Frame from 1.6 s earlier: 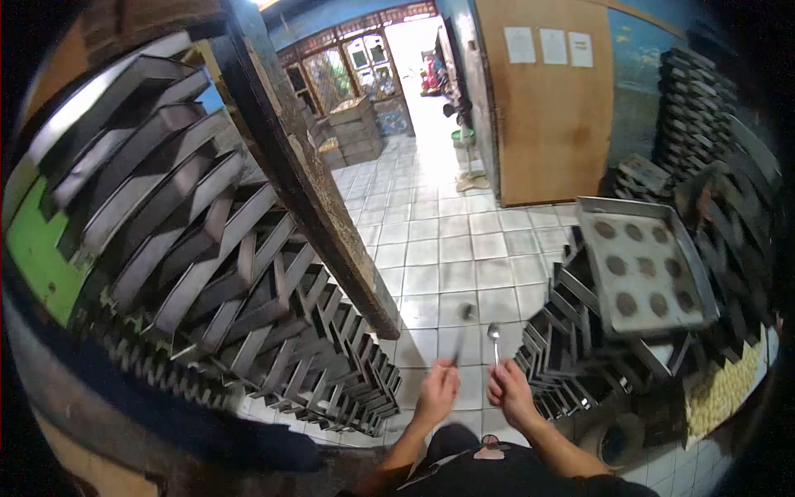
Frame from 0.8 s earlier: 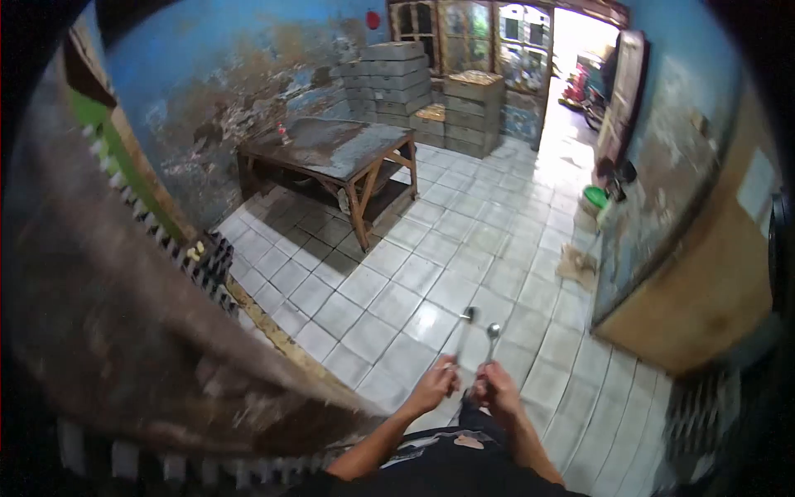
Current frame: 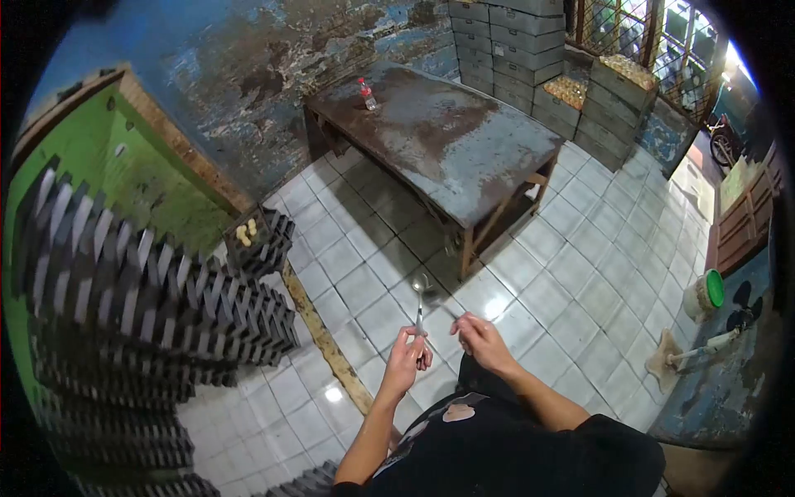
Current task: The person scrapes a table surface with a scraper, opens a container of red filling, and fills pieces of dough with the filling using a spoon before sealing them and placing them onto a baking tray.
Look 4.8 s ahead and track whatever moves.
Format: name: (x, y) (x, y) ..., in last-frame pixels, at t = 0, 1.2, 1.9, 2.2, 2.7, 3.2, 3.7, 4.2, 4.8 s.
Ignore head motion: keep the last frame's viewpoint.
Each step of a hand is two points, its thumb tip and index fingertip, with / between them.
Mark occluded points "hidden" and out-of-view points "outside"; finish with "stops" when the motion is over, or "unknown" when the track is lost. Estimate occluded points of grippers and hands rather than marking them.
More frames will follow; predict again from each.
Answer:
smaller metal spoon: (446, 311) (397, 98) hidden hidden hidden hidden hidden hidden hidden
stack of baking trays with dough balls: (257, 240) (257, 240) (257, 240) (257, 240) (263, 244) (263, 240) (231, 209) (220, 154) (270, 136)
left hand: (420, 334)/(424, 335) (298, 154)/(298, 156) (266, 236)/(271, 240) (250, 260)/(255, 264) (264, 284)/(267, 285) (261, 278)/(264, 279) (231, 232)/(236, 234) (208, 171)/(214, 172) (259, 140)/(265, 143)
right hand: (459, 321)/(454, 329) (396, 101)/(394, 103) (312, 139)/(315, 142) (278, 191)/(280, 194) (279, 212)/(282, 215) (278, 211)/(280, 214) (267, 180)/(269, 184) (248, 135)/(251, 138) (279, 147)/(282, 149)

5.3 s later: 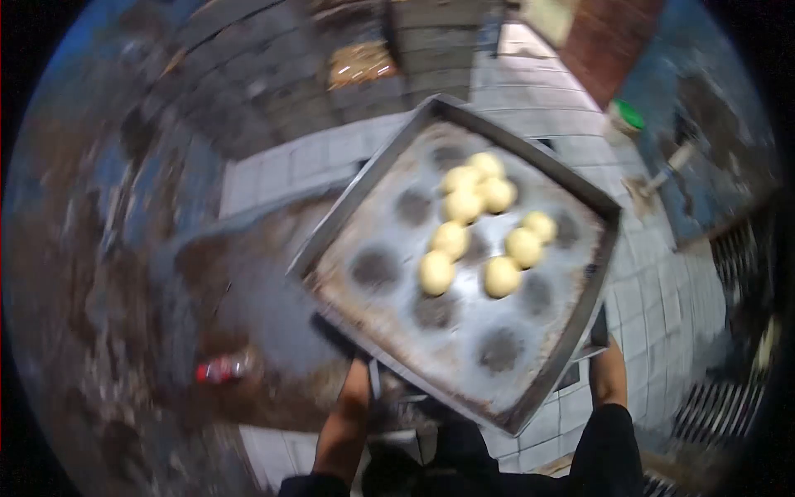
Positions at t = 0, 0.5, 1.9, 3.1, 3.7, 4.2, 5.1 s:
white plastic scraper: hidden hidden hidden (446, 462) (489, 365) (412, 367) (450, 362)
left hand: (371, 306)/(382, 302) (294, 484)/(311, 481) (294, 456)/(297, 455) (274, 477)/(277, 477) (277, 475)/(279, 475) (240, 436)/(244, 436) (232, 437)/(232, 436)
right hand: (580, 269)/(574, 270) (446, 456)/(449, 460) (265, 305)/(252, 301) (449, 456)/(464, 450) (493, 370)/(507, 360) (409, 375)/(425, 376) (444, 373)/(468, 364)

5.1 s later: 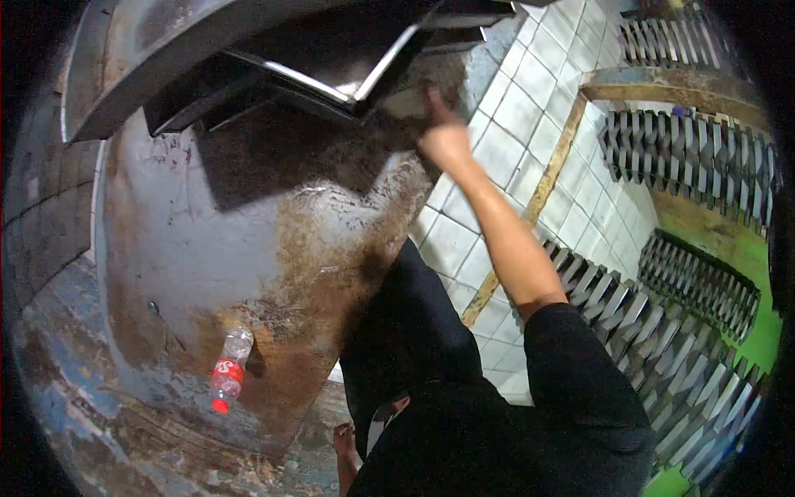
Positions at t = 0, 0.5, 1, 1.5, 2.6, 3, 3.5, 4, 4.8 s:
white plastic scraper: (407, 104) (460, 68) (400, 116) (488, 81) (376, 144) (325, 202) (252, 303) (175, 304) (308, 164)
left hand: (350, 422)/(349, 421) (353, 426)/(349, 422) (349, 418)/(346, 415) (351, 421)/(348, 420) (358, 413)/(356, 409) (356, 408)/(357, 405) (333, 390)/(341, 389) (388, 415)/(392, 411) (239, 163)/(228, 152)
right hand: (416, 123)/(429, 87) (457, 73)/(483, 60) (409, 139)/(420, 105) (476, 77)/(500, 72) (386, 157)/(400, 121) (323, 216)/(343, 183) (228, 303)/(231, 274) (165, 304)/(161, 283) (306, 158)/(307, 136)

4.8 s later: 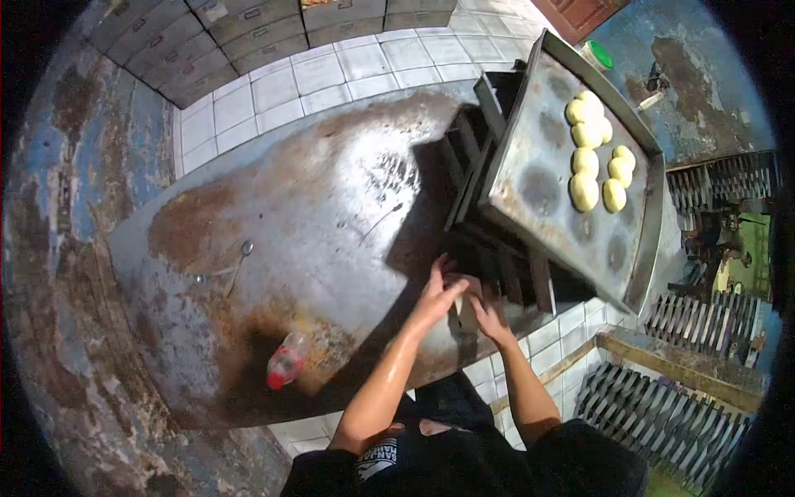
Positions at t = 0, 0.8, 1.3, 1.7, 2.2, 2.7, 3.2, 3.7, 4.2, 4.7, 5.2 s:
white plastic scraper: (465, 296) (493, 286) (395, 105) (408, 107) (395, 135) (364, 192) (415, 152) (416, 163) (333, 217) (441, 158) (381, 125)
left hand: (461, 275)/(444, 252) (481, 262)/(474, 249) (349, 401)/(346, 397) (317, 450)/(301, 448) (301, 440)/(294, 441) (294, 441)/(293, 443) (278, 452)/(274, 452) (295, 459)/(292, 461) (267, 442)/(267, 441) (276, 455)/(273, 458) (288, 465)/(292, 464)
right hand: (470, 294)/(474, 280) (483, 294)/(486, 284) (407, 106)/(410, 94) (413, 109)/(420, 96) (403, 139)/(408, 125) (376, 199)/(379, 185) (415, 158)/(430, 144) (417, 165)/(427, 156) (334, 222)/(350, 202) (440, 166)/(452, 152) (385, 131)/(394, 113)

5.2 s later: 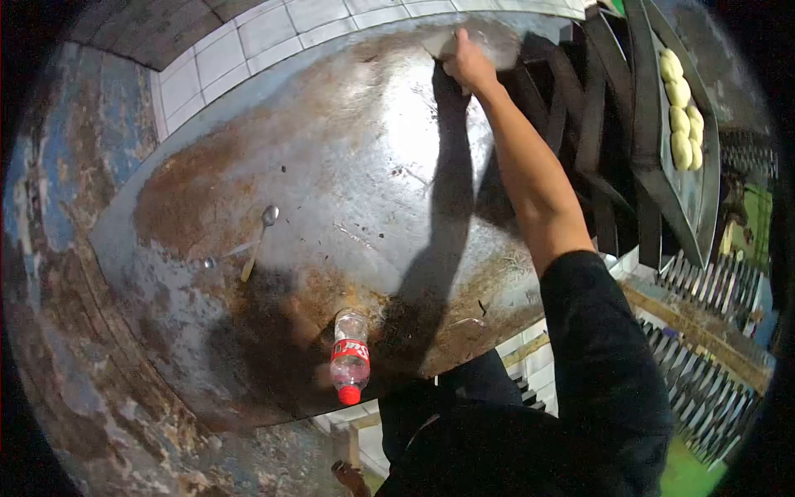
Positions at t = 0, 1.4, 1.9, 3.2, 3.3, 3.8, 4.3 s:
larger metal spoon: (260, 240) (260, 240) (260, 240) (260, 235) (261, 236) (220, 283) (287, 447)
smaller metal spoon: (230, 253) (230, 253) (230, 253) hidden hidden (226, 300) (321, 469)
white plastic scraper: (441, 46) (301, 184) (356, 194) (288, 151) (283, 160) (299, 231) (129, 291)
left hand: (340, 455)/(343, 452) (364, 460)/(357, 459) (362, 444)/(357, 442) (244, 269)/(231, 252) (248, 269)/(236, 252) (226, 310)/(217, 291) (307, 454)/(303, 455)
right hand: (446, 53)/(458, 33) (306, 211)/(296, 196) (350, 194)/(358, 181) (285, 148)/(286, 130) (280, 155)/(277, 137) (288, 239)/(296, 220) (122, 306)/(120, 289)

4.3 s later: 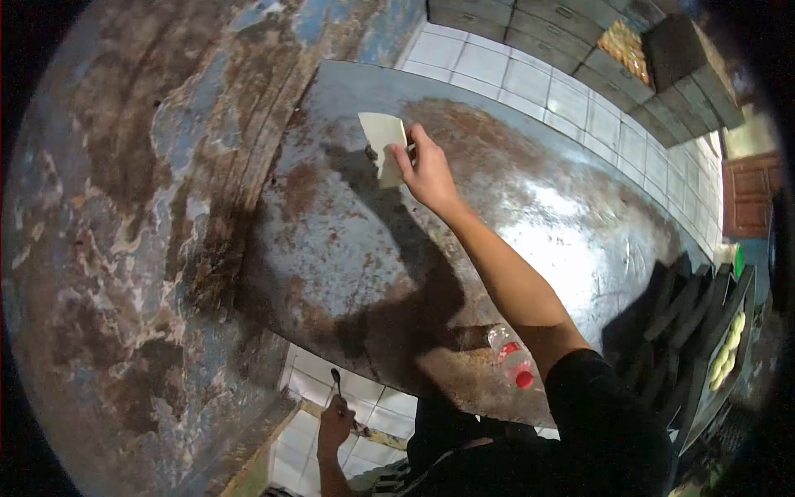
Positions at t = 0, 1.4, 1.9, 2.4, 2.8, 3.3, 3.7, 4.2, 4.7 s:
larger metal spoon: (338, 388) (445, 340) hidden hidden hidden hidden hidden hidden hidden
smaller metal spoon: (358, 429) (426, 349) hidden hidden hidden hidden hidden hidden hidden
white plastic scraper: (384, 145) (429, 188) stops
left hand: (351, 407)/(344, 404) (454, 434)/(451, 431) (518, 464)/(519, 457) (542, 456)/(535, 452) (528, 439)/(516, 436) (525, 440)/(509, 437) (522, 441)/(509, 439) (545, 389)/(543, 388) (550, 370)/(550, 368)
right hand: (394, 150)/(404, 139) (536, 465)/(527, 473) (575, 456)/(571, 452) (605, 405)/(600, 398) (619, 375)/(620, 369) (611, 370)/(614, 363) (595, 378)/(598, 371) (580, 386)/(584, 382) (569, 419)/(568, 415)

